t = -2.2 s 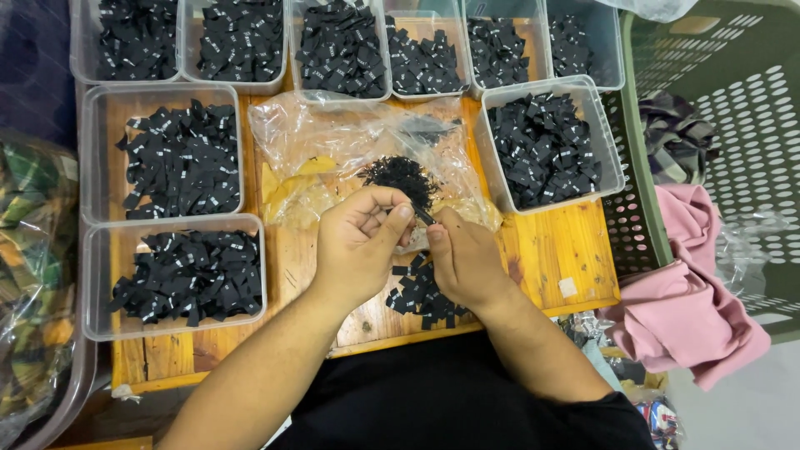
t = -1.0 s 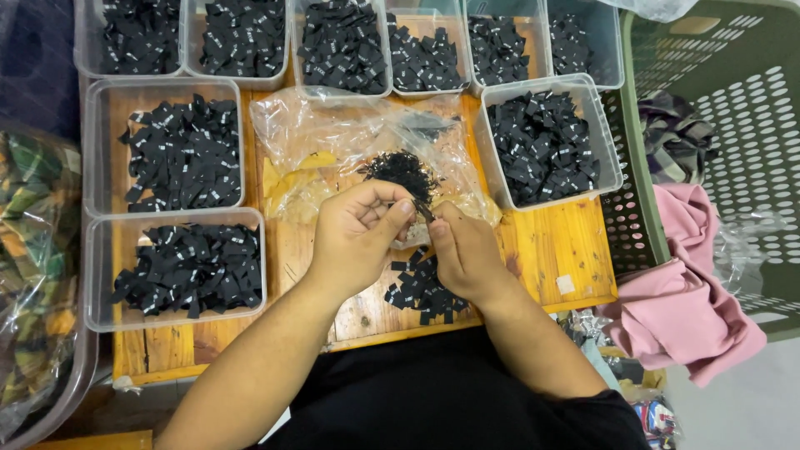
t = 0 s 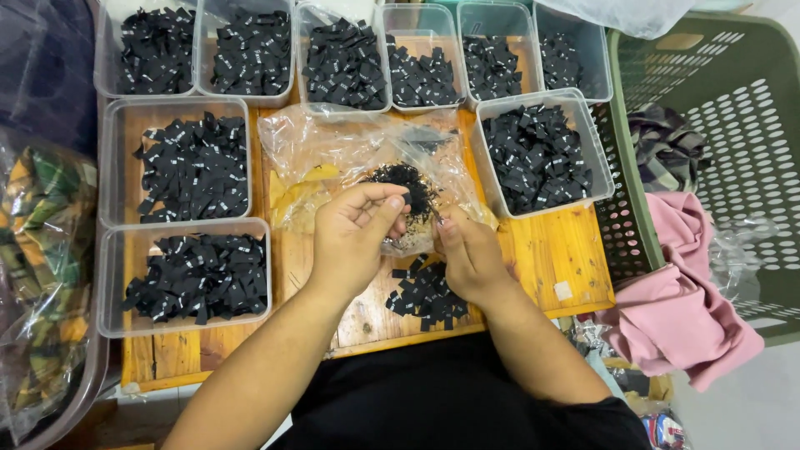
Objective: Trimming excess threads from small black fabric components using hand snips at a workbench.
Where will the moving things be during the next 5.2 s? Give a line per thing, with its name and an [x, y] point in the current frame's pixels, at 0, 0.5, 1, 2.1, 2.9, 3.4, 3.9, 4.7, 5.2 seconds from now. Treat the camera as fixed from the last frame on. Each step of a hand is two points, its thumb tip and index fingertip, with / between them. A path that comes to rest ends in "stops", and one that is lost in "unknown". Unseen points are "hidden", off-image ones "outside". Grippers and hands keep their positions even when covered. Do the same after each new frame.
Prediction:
pink-handled thread snips: [440, 221] [442, 219] [446, 219] [459, 224] [446, 231] [462, 236] [445, 247] [491, 276] [489, 281]
small black fabric label: [406, 199] [403, 198] [409, 202] [396, 207] [397, 206] [353, 203] [290, 197] [551, 69] hidden
left hand: [397, 198]/[402, 189] [402, 203]/[410, 187] [405, 203]/[419, 193] [409, 203]/[416, 192] [407, 209]/[411, 194] [338, 222]/[350, 188] [287, 210]/[289, 186] [542, 62]/[555, 63] [564, 56]/[578, 50]
right hand: [450, 219]/[434, 244] [458, 214]/[436, 246] [457, 207]/[437, 245] [473, 213]/[443, 240] [447, 238]/[449, 192] [442, 241]/[451, 190] [430, 250]/[440, 205] [473, 278]/[481, 243] [476, 281]/[481, 251]

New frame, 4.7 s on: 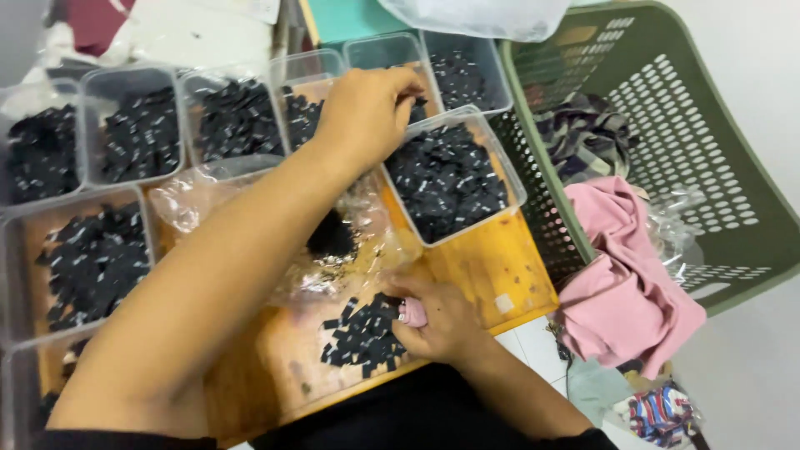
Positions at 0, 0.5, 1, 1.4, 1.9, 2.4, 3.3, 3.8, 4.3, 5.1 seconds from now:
pink-handled thread snips: [409, 311] [409, 316] [411, 310] [412, 307] [418, 295] [416, 294] [409, 299] [375, 281] [372, 267] [343, 293]
small black fabric label: hidden hidden hidden hidden hidden hidden [327, 338] [337, 305] [320, 279] [314, 280]
left hand: [407, 96]/[422, 93] [441, 81]/[456, 71] [447, 97]/[461, 74] [424, 78]/[441, 62] [310, 200]/[340, 156] [318, 359]/[321, 336] [324, 343]/[328, 338] [319, 308]/[328, 308] [315, 285]/[320, 272] [308, 285]/[312, 274]
right hand: [394, 317]/[392, 281] [400, 318]/[394, 288] [399, 312]/[394, 283] [399, 313]/[397, 280] [402, 297]/[403, 272] [399, 292]/[394, 280] [382, 304]/[380, 290] [349, 294]/[350, 285] [362, 270]/[351, 274] [340, 293]/[338, 299]

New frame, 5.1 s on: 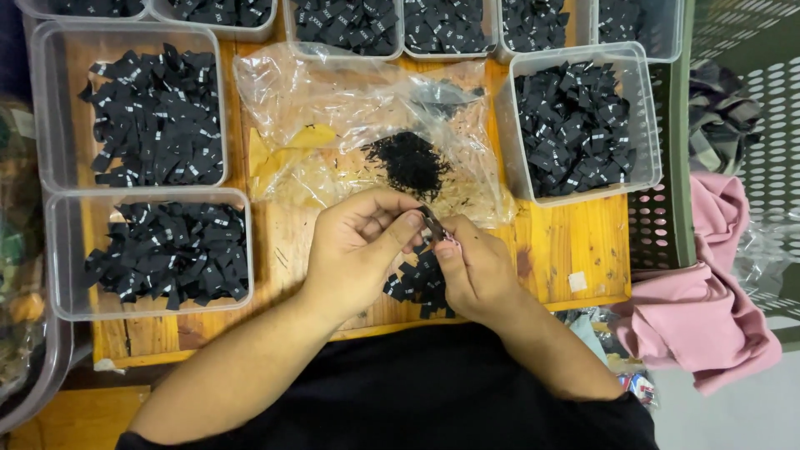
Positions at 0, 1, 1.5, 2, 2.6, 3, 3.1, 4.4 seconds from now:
pink-handled thread snips: [444, 235] [441, 235] [441, 235] [440, 235] [450, 230] [455, 229] [464, 229] [478, 229]
left hand: [415, 218]/[420, 206] [416, 219]/[420, 210] [417, 217]/[421, 208] [419, 221]/[422, 214] [419, 218]/[422, 210] [416, 213]/[417, 192] [420, 214]/[420, 191] [426, 222]/[436, 209]
right hand: [445, 235]/[431, 239] [449, 234]/[434, 245] [448, 236]/[435, 244] [446, 237]/[434, 247] [462, 229]/[444, 252] [462, 230]/[444, 246] [462, 234]/[448, 234] [443, 224]/[441, 218]

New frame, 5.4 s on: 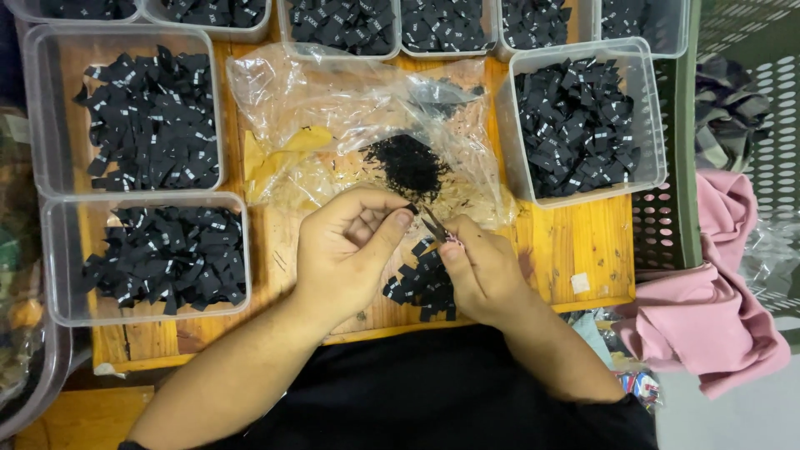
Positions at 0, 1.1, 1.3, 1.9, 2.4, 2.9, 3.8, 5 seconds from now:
left hand: [401, 213]/[407, 201] [409, 225]/[409, 217] [412, 226]/[410, 219] [413, 225]/[411, 220] [409, 226]/[409, 220] [414, 230]/[416, 225] [416, 221]/[418, 214] [418, 227]/[420, 219]

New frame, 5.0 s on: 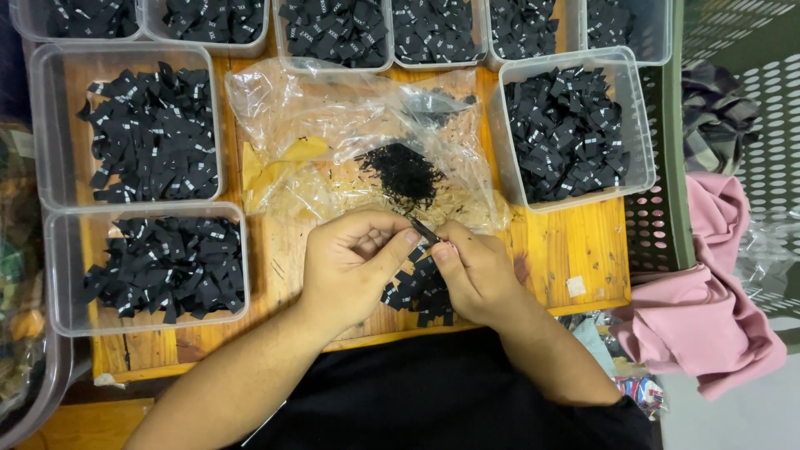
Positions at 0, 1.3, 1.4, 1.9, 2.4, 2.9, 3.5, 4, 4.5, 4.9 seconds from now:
pink-handled thread snips: [435, 240] [482, 243] [481, 244] [469, 250] [475, 246] [487, 235] [486, 237] [476, 246] [464, 257] [476, 244]
small black fabric label: [414, 224] [391, 254] [353, 235] [72, 26] hidden hidden hidden hidden hidden hidden
small black fabric label: hidden hidden hidden hidden hidden [387, 298] [394, 286] [402, 273] [419, 269] [428, 250]
left hand: [414, 232]/[415, 224] [387, 258]/[388, 244] [350, 245]/[348, 227] [81, 38]/[69, 29] [104, 31]/outside [377, 286]/[391, 279] [385, 295]/[384, 289] [401, 282]/[400, 282] [419, 292]/[424, 294] [433, 261]/[437, 248]
right hand: [442, 237]/[431, 250] [499, 242]/[463, 255] [497, 241]/[460, 255] [481, 257]/[457, 273] [485, 255]/[460, 265] [508, 240]/[468, 245] [506, 237]/[465, 244] [458, 250]/[449, 251] [429, 268]/[428, 263] [441, 243]/[440, 239]

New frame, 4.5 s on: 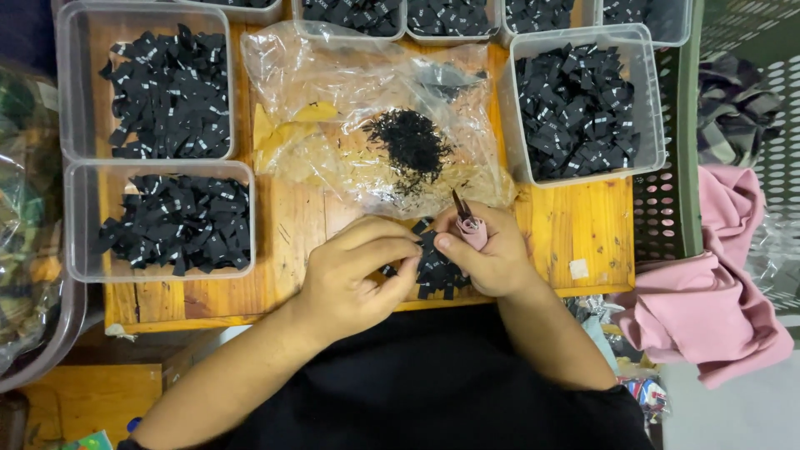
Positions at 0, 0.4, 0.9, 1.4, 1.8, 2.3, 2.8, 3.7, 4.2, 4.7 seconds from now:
pink-handled thread snips: [469, 224] [482, 213] [464, 220] [442, 225] [441, 226] [440, 227] [439, 225] [453, 219] [479, 220] [477, 220]
small black fabric label: [422, 230] [433, 214] [428, 204] [428, 204] [428, 207] [426, 207] [427, 204] [422, 198] [410, 186] [405, 189]
left hand: [421, 248]/[426, 249] [437, 222]/[441, 209] [421, 208]/[429, 196] [421, 208]/[426, 202] [420, 210]/[425, 205] [421, 209]/[426, 207] [422, 210]/[427, 207] [416, 202]/[422, 197] [399, 192]/[407, 181] [409, 197]/[407, 183]
right hand: [433, 233]/[432, 229] [447, 211]/[446, 208] [475, 219]/[443, 229] [452, 224]/[436, 243] [448, 226]/[434, 239] [448, 227]/[433, 241] [447, 222]/[433, 240] [462, 213]/[443, 240] [500, 217]/[461, 235] [496, 216]/[459, 235]

